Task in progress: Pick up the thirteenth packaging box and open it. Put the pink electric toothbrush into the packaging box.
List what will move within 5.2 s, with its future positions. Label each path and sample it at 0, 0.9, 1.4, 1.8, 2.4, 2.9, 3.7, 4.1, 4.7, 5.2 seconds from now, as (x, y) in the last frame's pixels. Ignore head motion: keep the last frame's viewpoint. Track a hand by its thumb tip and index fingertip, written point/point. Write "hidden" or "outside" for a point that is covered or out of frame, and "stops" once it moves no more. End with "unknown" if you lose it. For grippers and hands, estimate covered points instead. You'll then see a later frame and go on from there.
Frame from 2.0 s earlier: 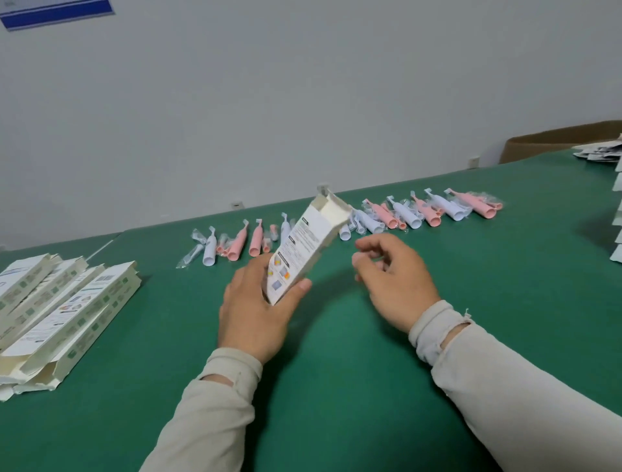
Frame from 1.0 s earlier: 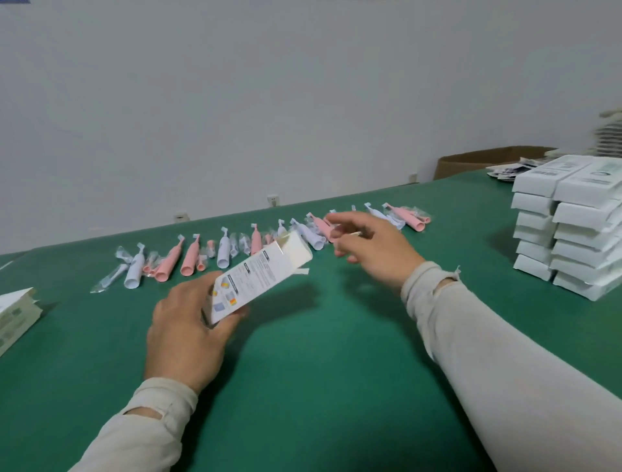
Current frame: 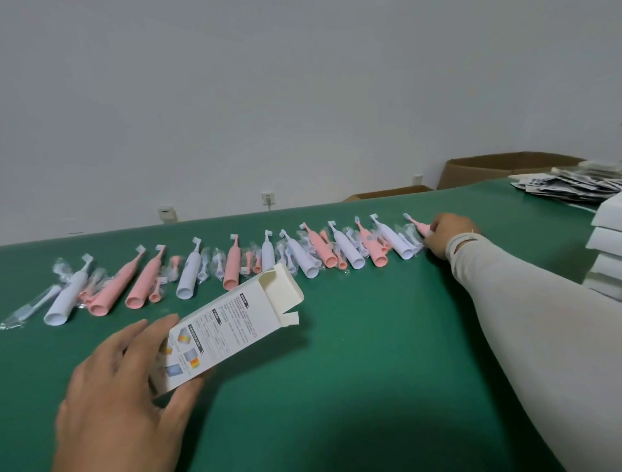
white toothbrush packaging box: (224, 328) (79, 331) (105, 327) (153, 352) (167, 367) (172, 370) (158, 359) (146, 352) (156, 359) (184, 378)
pink electric toothbrush: (426, 231) (193, 417) (239, 354) (311, 342) (247, 378) (223, 397) hidden hidden hidden hidden
pink brush head in clear wrapper: hidden (219, 382) (232, 409) (232, 409) (232, 409) (232, 409) (232, 409) (220, 409) (242, 348) (257, 374)
left hand: (206, 380)/(180, 321) (60, 401)/(12, 355) (79, 387)/(32, 338) (113, 404)/(91, 353) (135, 419)/(117, 360) (131, 418)/(119, 361) (120, 418)/(98, 358) (114, 408)/(83, 355) (118, 409)/(94, 356) (133, 429)/(123, 359)
right hand: (427, 231)/(436, 237) (211, 409)/(233, 380) (252, 322)/(272, 360) (295, 323)/(303, 290) (221, 379)/(241, 355) (304, 318)/(289, 309) (303, 335)/(279, 332) (243, 406)/(242, 400) (264, 349)/(267, 366) (286, 336)/(280, 345)

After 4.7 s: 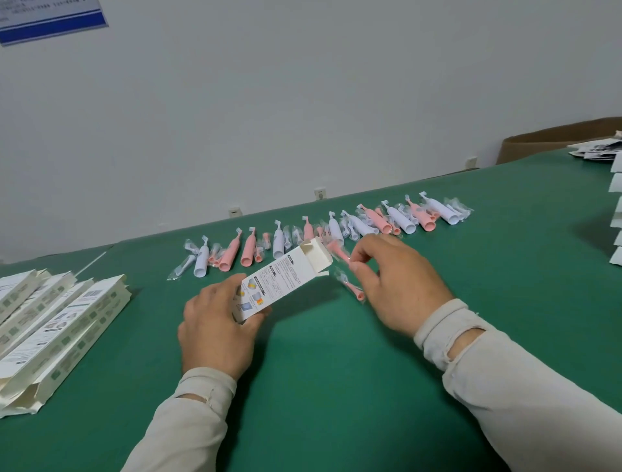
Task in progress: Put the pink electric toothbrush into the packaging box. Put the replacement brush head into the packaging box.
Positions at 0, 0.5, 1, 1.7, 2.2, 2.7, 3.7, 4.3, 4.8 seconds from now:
white toothbrush packaging box: (280, 279) (298, 291) (294, 287) (284, 280) (289, 283) (289, 283) (301, 294) (298, 291) (293, 287)
pink brush head in clear wrapper: (341, 254) (348, 276) hidden hidden hidden hidden hidden hidden hidden
pink brush head in clear wrapper: (351, 286) (351, 286) (348, 284) (345, 281) (358, 296) (367, 297) hidden hidden hidden
left hand: (263, 306)/(247, 276) (272, 317)/(264, 277) (275, 313)/(263, 276) (267, 308)/(250, 276) (271, 310)/(256, 278) (271, 310)/(257, 279) (284, 320)/(274, 279) (283, 318)/(273, 280) (280, 315)/(268, 277)
right hand: (352, 259)/(355, 267) (363, 256)/(360, 262) (337, 275)/(335, 258) (347, 279)/(358, 289) (362, 298)/(359, 281) (364, 295)/(364, 293) (340, 271)/(334, 271) (341, 275)/(329, 254) (338, 269)/(322, 257)

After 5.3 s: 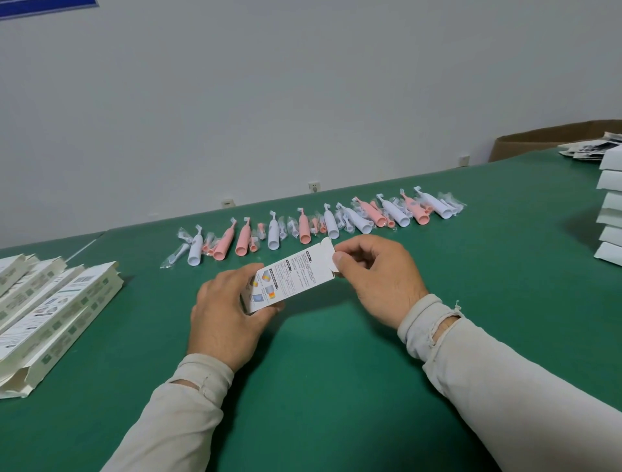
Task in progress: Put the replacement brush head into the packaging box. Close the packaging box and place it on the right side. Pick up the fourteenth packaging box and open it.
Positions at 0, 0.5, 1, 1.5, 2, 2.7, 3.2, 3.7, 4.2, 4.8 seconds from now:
white toothbrush packaging box: (292, 275) (284, 274) (318, 275) (462, 290) (582, 280) (570, 274) (505, 287) stops
white toothbrush packaging box: (55, 311) (55, 311) (55, 311) (55, 311) (55, 311) (55, 311) (55, 311) (57, 309) (89, 300) (241, 254)
left hand: (277, 302)/(267, 266) (277, 299)/(258, 261) (308, 303)/(283, 269) (370, 322)/(360, 285) (350, 322)/(349, 312) (350, 321)/(346, 312) (231, 319)/(228, 312) (24, 356)/(26, 354) (51, 326)/(27, 324) (268, 257)/(270, 254)
right hand: (335, 255)/(333, 256) (325, 265)/(314, 251) (364, 252)/(361, 216) (424, 300)/(420, 281) (515, 285)/(539, 281) (515, 283)/(531, 283) (258, 315)/(266, 298) (241, 339)/(246, 328) (249, 332)/(251, 324) (262, 275)/(265, 287)

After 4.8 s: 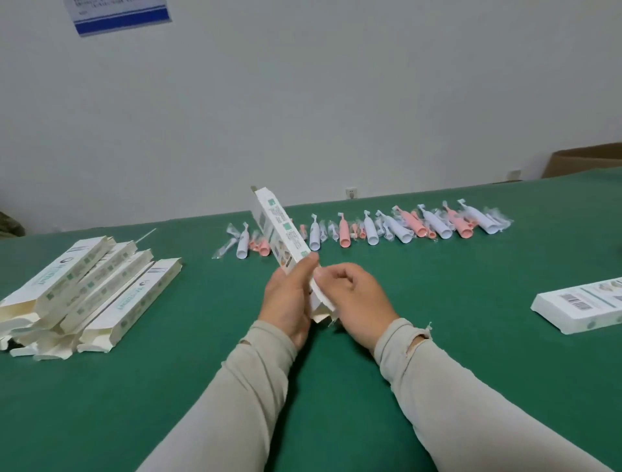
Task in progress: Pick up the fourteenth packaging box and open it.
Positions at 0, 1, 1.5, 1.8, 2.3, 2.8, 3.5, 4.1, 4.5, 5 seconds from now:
white toothbrush packaging box: (292, 251) (271, 274) (273, 275) (272, 276) (272, 274) (285, 277) (294, 275) (322, 266) (330, 271) (334, 248)
left hand: (319, 255)/(320, 253) (270, 250)/(304, 270) (278, 250)/(305, 270) (274, 250)/(301, 268) (280, 253)/(301, 263) (293, 253)/(321, 264) (286, 253)/(316, 258) (301, 294)/(290, 264) (307, 300)/(300, 267) (308, 278)/(295, 253)
right hand: (314, 270)/(314, 282) (303, 313)/(316, 310) (303, 316)/(308, 312) (305, 316)/(303, 298) (313, 305)/(309, 304) (313, 304)/(315, 304) (304, 312)/(331, 304) (385, 248)/(370, 244) (367, 276)/(356, 236) (495, 205)/(499, 189)

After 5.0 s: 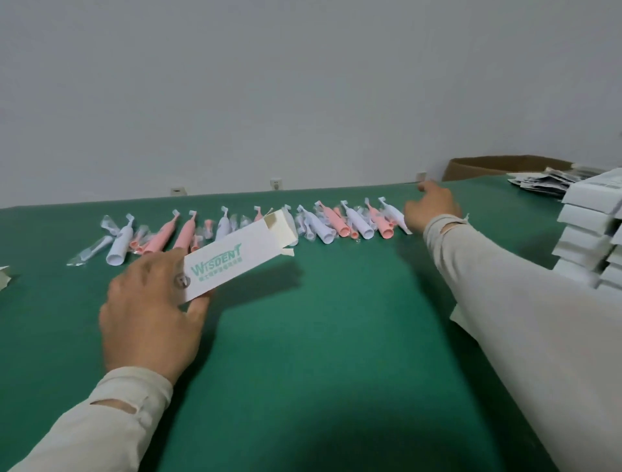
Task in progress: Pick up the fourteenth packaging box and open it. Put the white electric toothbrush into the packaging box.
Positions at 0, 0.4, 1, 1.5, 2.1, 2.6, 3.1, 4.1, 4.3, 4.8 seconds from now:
white toothbrush packaging box: (235, 256) (228, 256) (230, 254) (193, 259) (190, 291) (200, 289) (200, 293) (201, 294) (206, 293) (211, 298)
white electric toothbrush: (397, 216) (392, 206) (414, 215) (278, 275) (338, 227) (322, 249) (281, 277) (252, 286) (255, 289) (267, 297)
left hand: (203, 294)/(184, 261) (210, 283)/(193, 256) (209, 292)/(186, 261) (168, 303)/(142, 271) (148, 333)/(134, 292) (157, 329)/(147, 284) (157, 330)/(148, 285) (170, 334)/(159, 288) (165, 331)/(159, 286) (177, 332)/(167, 286)
right hand: (414, 206)/(417, 188) (406, 217)/(396, 214) (405, 213)/(419, 214) (292, 297)/(295, 295) (327, 235)/(330, 263) (298, 249)/(303, 249) (322, 246)/(319, 254) (258, 287)/(245, 283) (259, 289)/(257, 289) (269, 296)/(264, 301)

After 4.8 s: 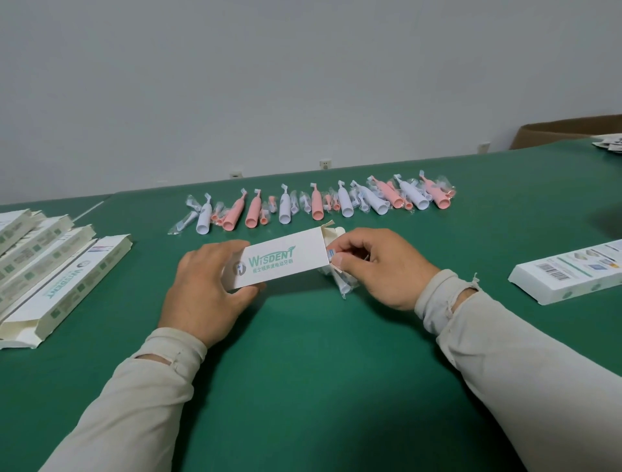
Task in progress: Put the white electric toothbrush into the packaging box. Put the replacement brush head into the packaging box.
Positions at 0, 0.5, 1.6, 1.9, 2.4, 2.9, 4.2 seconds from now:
white toothbrush packaging box: (282, 258) (269, 244) (280, 255) (279, 256) (285, 258) (269, 245) (288, 259)
white brush head in clear wrapper: (348, 279) (348, 279) (347, 223) (343, 226) hidden hidden hidden
white brush head in clear wrapper: (341, 284) (341, 284) (341, 284) (341, 284) (341, 284) (319, 285) (352, 224)
left hand: (257, 283)/(248, 246) (241, 276)/(226, 239) (256, 282)/(245, 245) (257, 282)/(247, 245) (262, 284)/(254, 246) (243, 276)/(229, 246) (261, 287)/(253, 246)
right hand: (333, 255)/(328, 258) (364, 229)/(358, 225) (348, 224)/(359, 211) (344, 227)/(350, 215) (338, 233)/(341, 234) (311, 271)/(323, 268) (337, 232)/(355, 222)

